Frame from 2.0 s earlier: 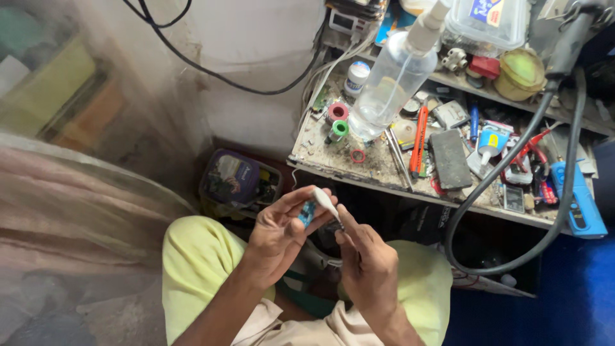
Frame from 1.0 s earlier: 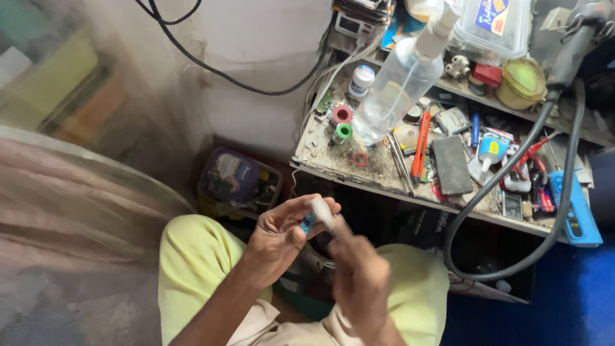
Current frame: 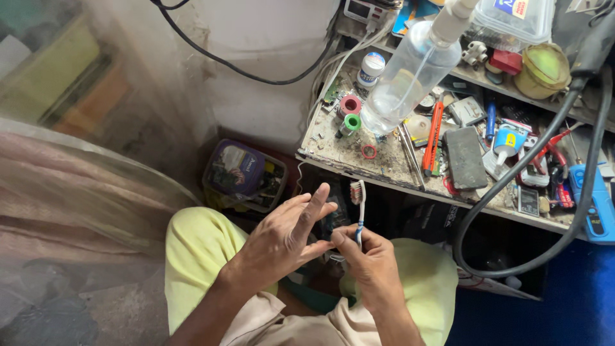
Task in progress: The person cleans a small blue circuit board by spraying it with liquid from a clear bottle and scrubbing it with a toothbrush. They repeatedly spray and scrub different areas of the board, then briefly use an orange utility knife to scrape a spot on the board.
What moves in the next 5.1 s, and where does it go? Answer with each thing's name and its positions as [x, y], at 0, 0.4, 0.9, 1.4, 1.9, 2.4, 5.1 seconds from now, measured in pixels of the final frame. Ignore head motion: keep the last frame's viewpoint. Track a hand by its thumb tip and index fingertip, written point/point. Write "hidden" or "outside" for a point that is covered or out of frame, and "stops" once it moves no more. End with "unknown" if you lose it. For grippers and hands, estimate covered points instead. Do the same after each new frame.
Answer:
small blue circuit board: [329, 222] [334, 225] [321, 225] [319, 227] [333, 234] [352, 255] [359, 152]
blue and white toothbrush: [359, 231] [360, 225] [355, 231] [357, 233] [373, 246] [381, 257] hidden
left hand: [331, 247]/[322, 182] [332, 247]/[305, 167] [312, 238]/[292, 165] [305, 239]/[287, 163] [325, 253]/[305, 180] [353, 279]/[325, 204] [361, 173]/[337, 113]
right hand: [339, 235]/[336, 239] [344, 231]/[341, 237] [346, 239]/[344, 222] [347, 247]/[344, 230] [367, 255]/[354, 251] [367, 267]/[358, 266] [515, 9]/outside

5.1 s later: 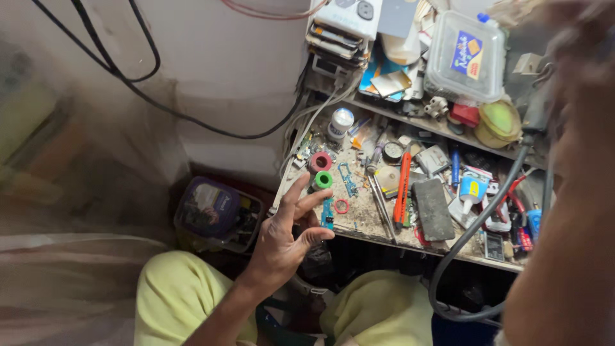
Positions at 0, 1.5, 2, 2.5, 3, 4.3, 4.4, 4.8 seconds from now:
small blue circuit board: [328, 213] [330, 246] [322, 260] [319, 259] [314, 267] [320, 305] stops
blue and white toothbrush: hidden [375, 246] [366, 291] [349, 304] [339, 313] [356, 293] stops
left hand: [330, 234]/[305, 174] [332, 276]/[305, 201] [316, 283]/[298, 210] [307, 291]/[288, 209] [308, 294]/[289, 212] [325, 336]/[319, 306] stops
right hand: [463, 94]/[472, 83] [344, 255]/[334, 256] [355, 290]/[348, 278] [341, 303]/[341, 283] [340, 303]/[340, 282] [339, 298]/[335, 306] stops

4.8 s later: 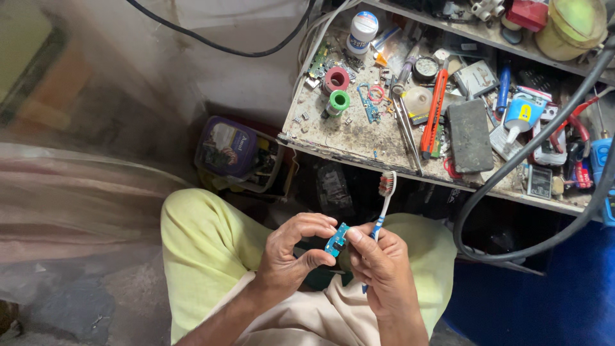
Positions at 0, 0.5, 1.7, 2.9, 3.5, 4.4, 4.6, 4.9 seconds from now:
small blue circuit board: [336, 240] [336, 242] [359, 182] [356, 137] stops
blue and white toothbrush: [377, 228] [376, 229] [417, 207] [459, 234] [509, 124] [529, 118] [451, 136] [371, 129]
left hand: [334, 264]/[330, 235] [333, 265]/[330, 236] [364, 205]/[349, 177] [305, 258]/[316, 236] [276, 248]/[281, 218] [282, 245]/[284, 217] [280, 247]/[284, 219] [279, 250]/[284, 220]
right hand: [356, 234]/[351, 238] [357, 234]/[350, 237] [395, 208]/[383, 202] [434, 248]/[457, 212] [504, 139]/[518, 118] [521, 141]/[543, 118] [446, 153]/[450, 137] [354, 148]/[377, 148]

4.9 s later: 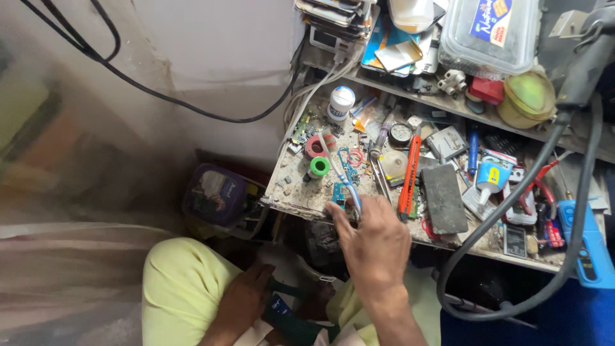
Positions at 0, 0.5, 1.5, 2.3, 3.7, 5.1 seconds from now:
small blue circuit board: [338, 195] [336, 208] [329, 215] [327, 220] stops
blue and white toothbrush: [350, 188] [367, 189] [385, 249] [360, 275] [367, 268] [359, 275]
left hand: [266, 297]/[272, 266] [286, 266]/[287, 239] [331, 225]/[327, 204] [328, 231]/[325, 208] stops
right hand: [334, 207]/[356, 206] [342, 221]/[345, 220] [386, 266]/[380, 244] [367, 289]/[366, 272] [365, 280]/[368, 260] [361, 284]/[362, 266]

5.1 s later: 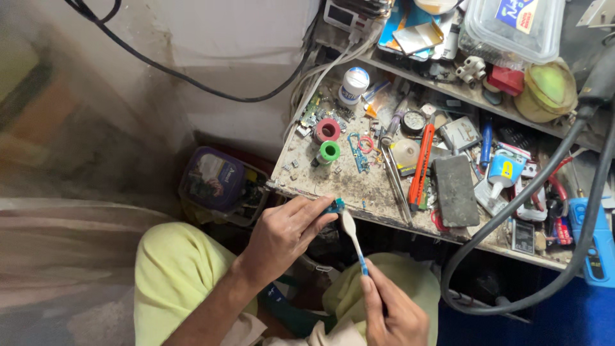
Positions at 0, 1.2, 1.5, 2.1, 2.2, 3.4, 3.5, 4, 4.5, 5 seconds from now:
blue and white toothbrush: [364, 266] [357, 264] [352, 249] [351, 273] [363, 262] [355, 272] [354, 254] [350, 249] [360, 242] [356, 245]
right hand: [366, 275]/[368, 257] [360, 274]/[362, 255] [353, 266]/[358, 249] [356, 279]/[360, 261] [359, 273]/[365, 255] [354, 279]/[358, 260] [354, 273]/[359, 256] [353, 269]/[357, 252] [354, 260]/[362, 243] [356, 257]/[363, 241]

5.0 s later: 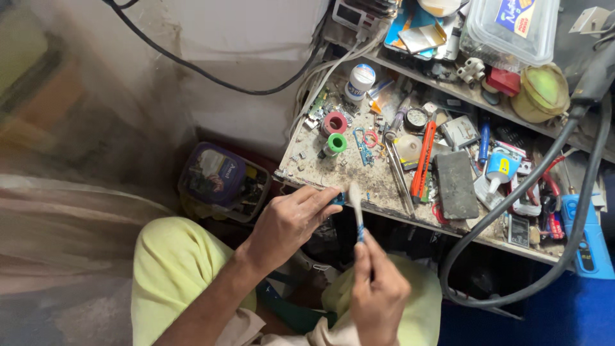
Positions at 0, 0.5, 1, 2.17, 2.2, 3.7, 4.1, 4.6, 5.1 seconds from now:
small blue circuit board: [337, 199] [341, 198] [341, 199] [341, 196] [338, 198] [338, 258] stops
blue and white toothbrush: [360, 233] [364, 237] [359, 248] [355, 221] [355, 229] [371, 241] stops
left hand: [337, 210]/[339, 186] [338, 209]/[339, 183] [338, 210]/[339, 186] [338, 210]/[337, 187] [338, 210]/[338, 186] [350, 266]/[341, 247] [349, 266]/[340, 248] stops
right hand: [361, 244]/[368, 229] [364, 251]/[370, 235] [357, 251]/[362, 235] [355, 246]/[360, 229] [356, 247]/[361, 230] [356, 259]/[348, 259] stops

